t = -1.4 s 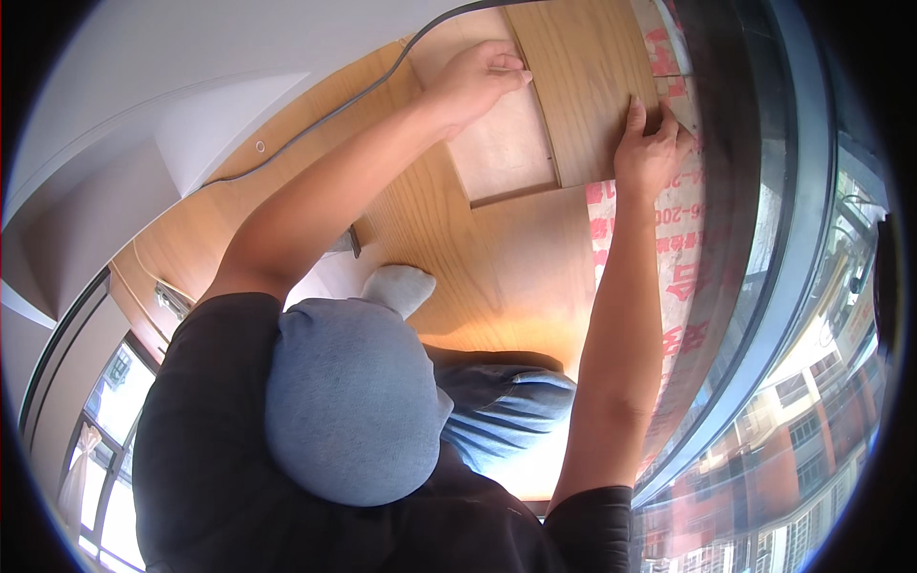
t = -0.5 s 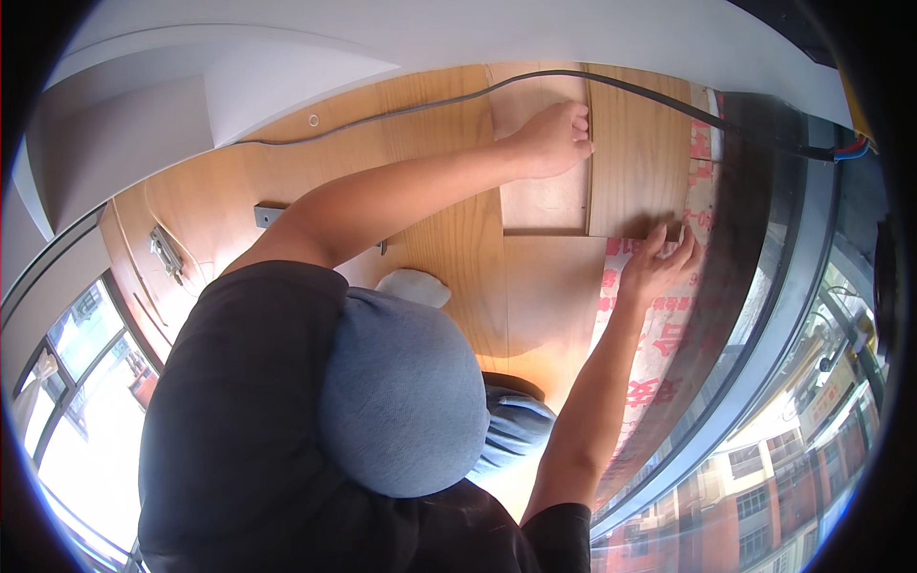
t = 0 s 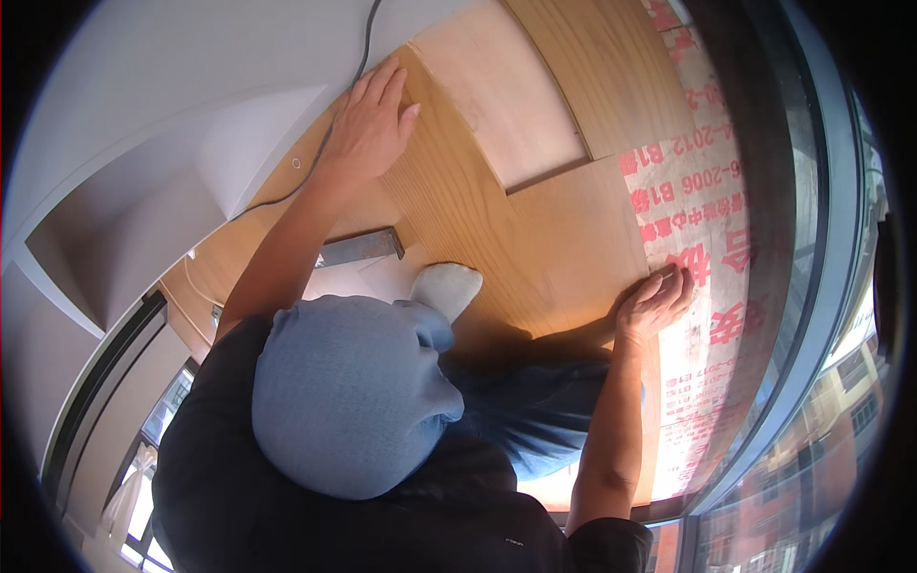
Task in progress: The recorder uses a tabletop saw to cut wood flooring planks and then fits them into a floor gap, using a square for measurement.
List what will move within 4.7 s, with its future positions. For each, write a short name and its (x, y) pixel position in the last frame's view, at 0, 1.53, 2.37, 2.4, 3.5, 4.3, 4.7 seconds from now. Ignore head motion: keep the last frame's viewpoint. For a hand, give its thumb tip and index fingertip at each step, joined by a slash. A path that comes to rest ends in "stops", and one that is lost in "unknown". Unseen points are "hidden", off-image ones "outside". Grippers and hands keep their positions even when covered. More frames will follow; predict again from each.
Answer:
short wood flooring plank: (602, 69) (602, 69) (602, 69) (602, 69) (602, 69) (595, 55) (593, 48)
left hand: (416, 103)/(402, 66) (521, 79)/(518, 60) (494, 101)/(501, 77) (480, 114)/(485, 93) (381, 226)/(379, 200) (529, 37)/(526, 39) (533, 34)/(522, 45)
right hand: (659, 276)/(680, 268) (654, 277)/(671, 271) (651, 275)/(669, 268) (652, 275)/(669, 269) (643, 267)/(669, 263) (646, 71)/(676, 64) (647, 66)/(675, 60)

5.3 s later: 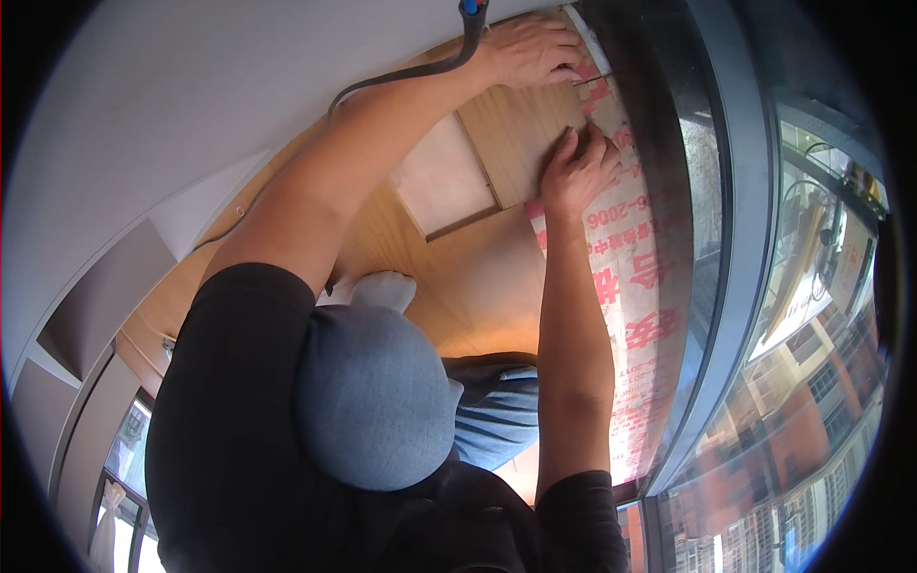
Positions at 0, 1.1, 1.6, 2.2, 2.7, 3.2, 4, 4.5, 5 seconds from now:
left hand: (576, 79)/(575, 64) (579, 73)/(573, 61) (573, 62)/(573, 52) (579, 58)/(579, 45) (540, 103)/(564, 80) (430, 85)/(422, 76) (413, 77)/(419, 76) (413, 80)/(413, 76) (418, 84)/(420, 79)
right hand: (569, 132)/(593, 124) (569, 135)/(586, 129) (583, 133)/(587, 128) (585, 130)/(588, 125) (584, 132)/(588, 129) (579, 127)/(590, 122) (545, 53)/(584, 49) (540, 56)/(584, 45) (555, 67)/(579, 55)

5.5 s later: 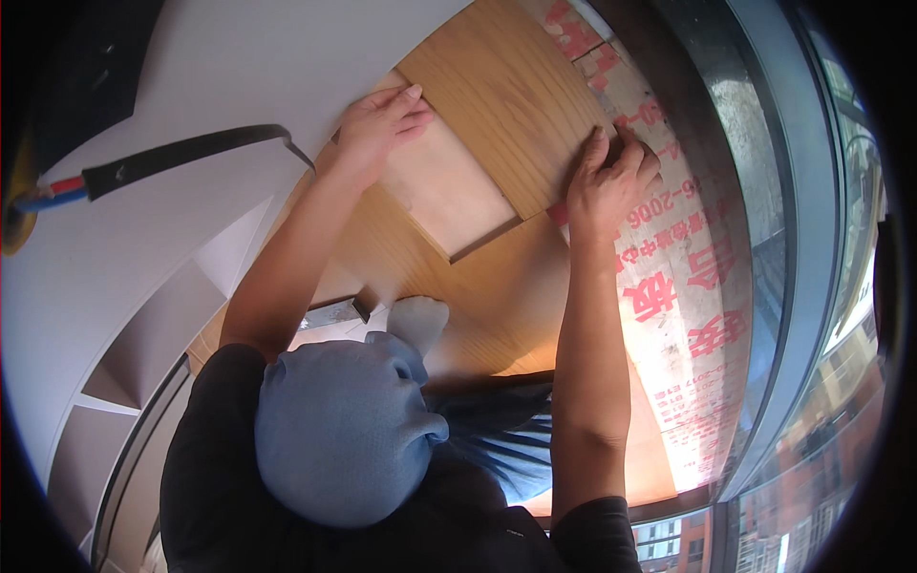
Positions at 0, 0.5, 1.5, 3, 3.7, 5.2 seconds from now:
short wood flooring plank: (504, 103) (518, 104) (574, 78) (575, 229) (540, 188) (540, 188)
left hand: (415, 89)/(416, 96) (419, 92)/(421, 93) (506, 108)/(501, 108) (337, 320)/(325, 298) (481, 405)/(502, 395) (426, 384)/(437, 374)
right hand: (597, 132)/(619, 126) (611, 113)/(629, 118) (631, 146)/(649, 150) (599, 318)/(615, 309) (613, 514)/(617, 511) (479, 410)/(483, 407)

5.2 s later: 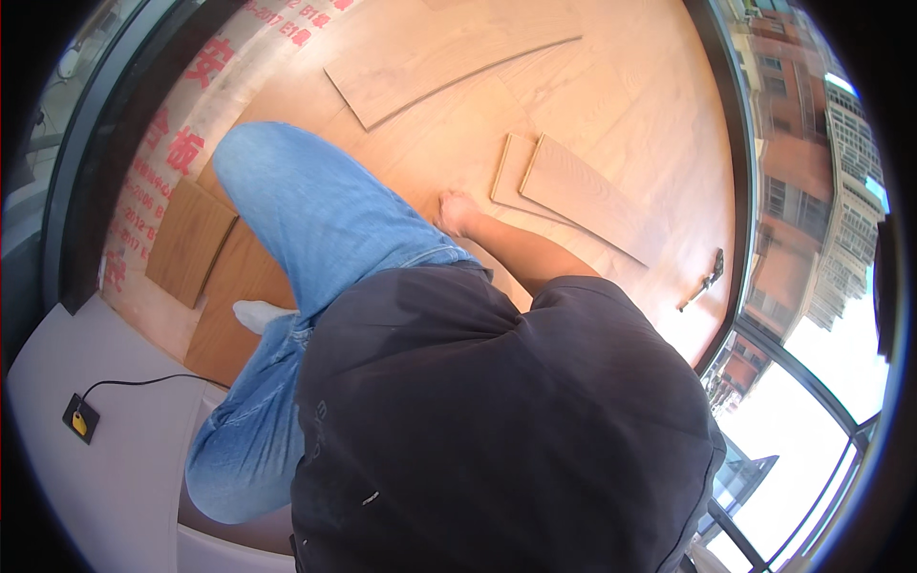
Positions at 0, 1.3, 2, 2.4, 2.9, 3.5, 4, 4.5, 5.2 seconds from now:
short wood flooring plank: (191, 241) (191, 241) (191, 241) (187, 230) (176, 273) stops
steel try square: hidden (543, 372) (543, 372) (474, 346) (355, 296) (226, 233) (255, 242) (273, 254) (273, 274)
left hand: (388, 286)/(386, 272) (410, 322)/(418, 317) (474, 344)/(480, 347) (343, 345)/(349, 347) (425, 480)/(426, 468) (242, 402)/(231, 371) (197, 339)/(201, 329) (192, 346)/(207, 341) (193, 348)/(208, 345)
right hand: (436, 215)/(447, 207) (202, 261)/(192, 264) (163, 185)/(155, 181) (168, 228)/(151, 220) (254, 374)/(250, 369) (200, 342)/(199, 331) (236, 278)/(238, 277) (235, 282)/(240, 281) (227, 289)/(238, 286)

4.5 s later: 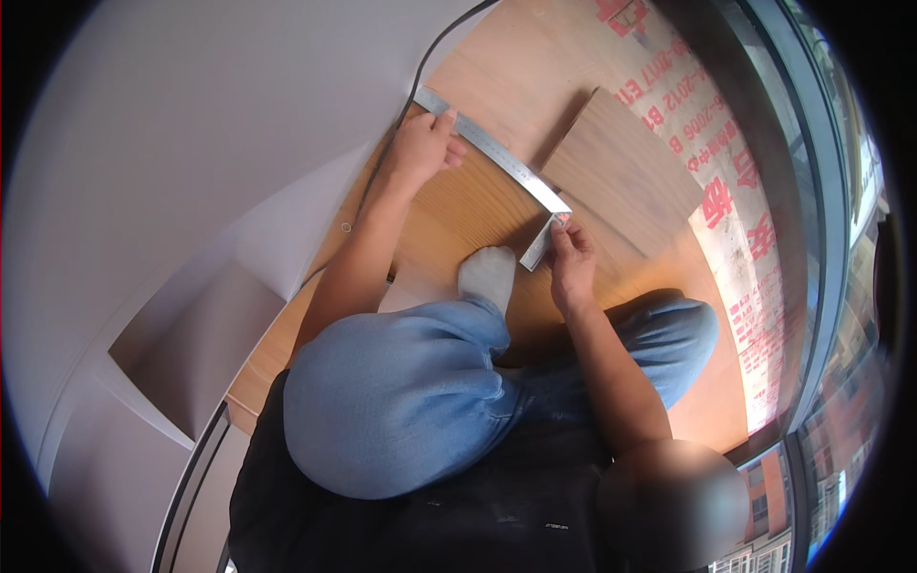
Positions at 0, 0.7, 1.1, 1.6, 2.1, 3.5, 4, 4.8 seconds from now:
steel try square: (504, 160) (479, 157) (470, 157) (465, 158) (468, 158) (588, 209) (580, 208) (567, 209)
left hand: (455, 111)/(456, 136) (450, 112)/(447, 133) (450, 110)/(444, 132) (449, 111)/(443, 131) (448, 111)/(443, 131) (554, 185)/(554, 200) (539, 175)/(538, 190) (533, 176)/(515, 160)

